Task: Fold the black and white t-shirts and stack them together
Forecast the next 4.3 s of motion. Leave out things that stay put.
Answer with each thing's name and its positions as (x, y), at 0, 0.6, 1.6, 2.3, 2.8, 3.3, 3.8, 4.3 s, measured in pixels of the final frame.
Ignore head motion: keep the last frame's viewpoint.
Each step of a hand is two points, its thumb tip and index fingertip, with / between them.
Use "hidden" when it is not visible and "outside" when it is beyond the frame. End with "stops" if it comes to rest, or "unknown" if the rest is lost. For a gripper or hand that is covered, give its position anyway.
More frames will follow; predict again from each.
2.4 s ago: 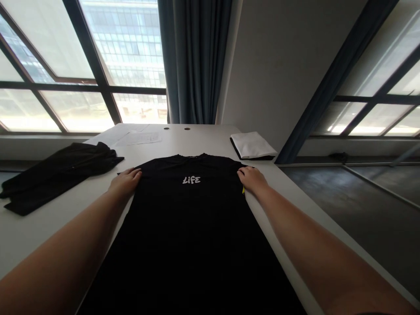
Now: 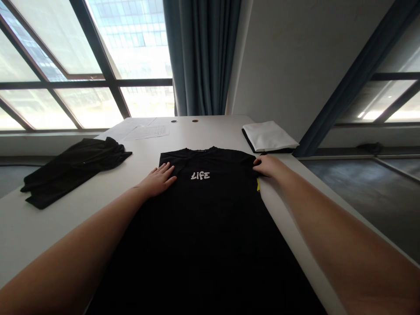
black t-shirt with white and yellow print: (201, 226) (201, 225) (202, 218) (205, 217) (202, 217) (202, 220) (205, 213) (205, 213)
left hand: (175, 178)/(174, 167) (175, 178)/(175, 167) (180, 160)/(171, 155) (176, 157)/(165, 152) (176, 156)/(167, 152) (150, 155)/(152, 153) (169, 188)/(171, 176) (198, 154)/(196, 149)
right hand: (256, 169)/(253, 166) (221, 181)/(214, 162) (225, 159)/(231, 151) (231, 156)/(233, 150) (217, 161)/(224, 152) (224, 158)/(225, 151) (213, 172)/(211, 161) (205, 155)/(205, 149)

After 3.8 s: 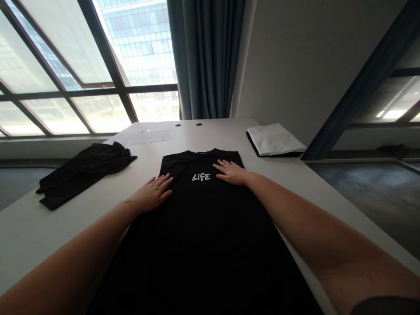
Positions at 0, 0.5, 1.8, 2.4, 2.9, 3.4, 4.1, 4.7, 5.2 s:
black t-shirt with white and yellow print: (203, 227) (203, 227) (203, 227) (203, 227) (208, 212) (211, 213) (215, 213) (212, 211) (220, 215)
left hand: (170, 193)/(173, 180) (201, 158)/(199, 153) (201, 158)/(200, 151) (199, 155)/(197, 150) (231, 176)/(235, 167) (227, 171)/(227, 165) (231, 165)/(234, 166) (233, 172)/(236, 168) (244, 160)/(242, 154)
right hand: (215, 177)/(213, 165) (207, 159)/(207, 152) (209, 156)/(210, 150) (238, 171)/(236, 161) (250, 180)/(245, 177) (251, 176)/(247, 170) (248, 167)/(245, 167) (250, 185)/(242, 176) (252, 194)/(245, 193)

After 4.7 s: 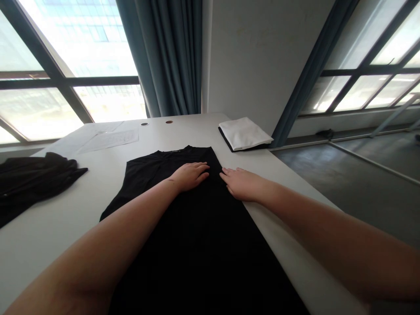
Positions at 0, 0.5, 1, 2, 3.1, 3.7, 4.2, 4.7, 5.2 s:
black t-shirt with white and yellow print: (189, 223) (198, 224) (189, 228) (175, 244) (175, 244) (175, 244) (175, 244) (175, 244) (176, 263)
left hand: (208, 174)/(210, 168) (218, 159)/(215, 152) (180, 166)/(172, 156) (151, 181)/(146, 172) (145, 195)/(136, 183) outside/(79, 291) outside outside outside
right hand: (226, 186)/(218, 177) (229, 196)/(222, 196) (217, 181)/(213, 172) (175, 179)/(177, 166) (140, 168)/(138, 158) (179, 165)/(183, 152) (195, 182)/(196, 167) outside/(130, 283) (108, 218)/(118, 211)

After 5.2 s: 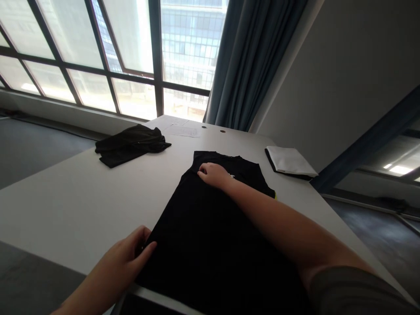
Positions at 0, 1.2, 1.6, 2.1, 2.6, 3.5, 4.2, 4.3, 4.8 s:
black t-shirt with white and yellow print: (217, 223) (224, 220) (223, 218) (222, 220) (220, 216) (212, 219) (214, 218) (215, 216) (220, 211)
left hand: (157, 242)/(152, 250) (187, 266)/(192, 269) (220, 263)/(228, 235) (213, 259)/(225, 232) (305, 311)/(325, 308) (228, 274)/(227, 290) (221, 276)/(227, 282) (219, 271)/(229, 275) (226, 269)/(243, 263)
right hand: (199, 173)/(200, 173) (222, 149)/(220, 149) (220, 161)/(223, 156) (245, 160)/(247, 158) (258, 170)/(255, 166) (234, 158)/(233, 153) (234, 182)/(229, 180) (244, 208)/(232, 205) (245, 280)/(226, 255)

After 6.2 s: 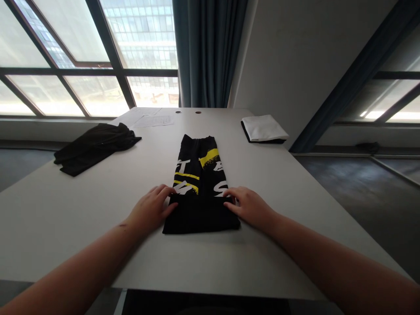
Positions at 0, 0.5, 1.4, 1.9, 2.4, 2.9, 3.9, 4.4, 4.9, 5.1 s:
left hand: (175, 203)/(175, 196) (175, 225)/(182, 210) (217, 208)/(218, 197) (216, 200)/(214, 198) (219, 205)/(219, 195) (195, 206)/(198, 190) (191, 158)/(193, 151) (187, 145)/(185, 139) (189, 140)/(184, 136) (188, 138)/(183, 137)
right hand: (226, 204)/(223, 199) (225, 217)/(232, 208) (240, 235)/(238, 236) (240, 235)/(228, 234) (240, 240)/(230, 238) (220, 233)/(209, 208) (196, 171)/(194, 160) (201, 166)/(199, 155) (204, 145)/(208, 138) (209, 139)/(213, 138)

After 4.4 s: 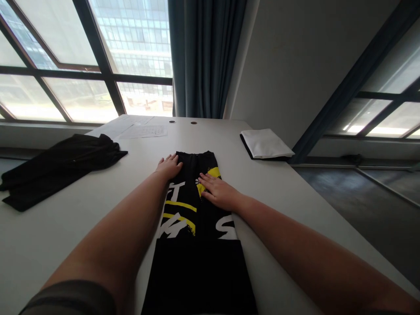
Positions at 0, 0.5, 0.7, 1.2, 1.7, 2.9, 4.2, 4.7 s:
black t-shirt with white and yellow print: (198, 232) (196, 224) (198, 223) (199, 218) (199, 229) (198, 223) (201, 241) (203, 244)
left hand: (182, 163)/(179, 155) (184, 156)/(179, 151) (183, 154)/(177, 152) (175, 147)/(174, 147) (175, 183)/(177, 183) (159, 282)/(184, 274) (170, 194)/(173, 193) (186, 207)/(190, 196)
right hand: (200, 193)/(197, 177) (202, 163)/(206, 155) (208, 156)/(211, 154) (213, 149)/(216, 149) (223, 179)/(215, 181) (231, 278)/(215, 270) (221, 199)/(219, 195) (216, 207)/(211, 191)

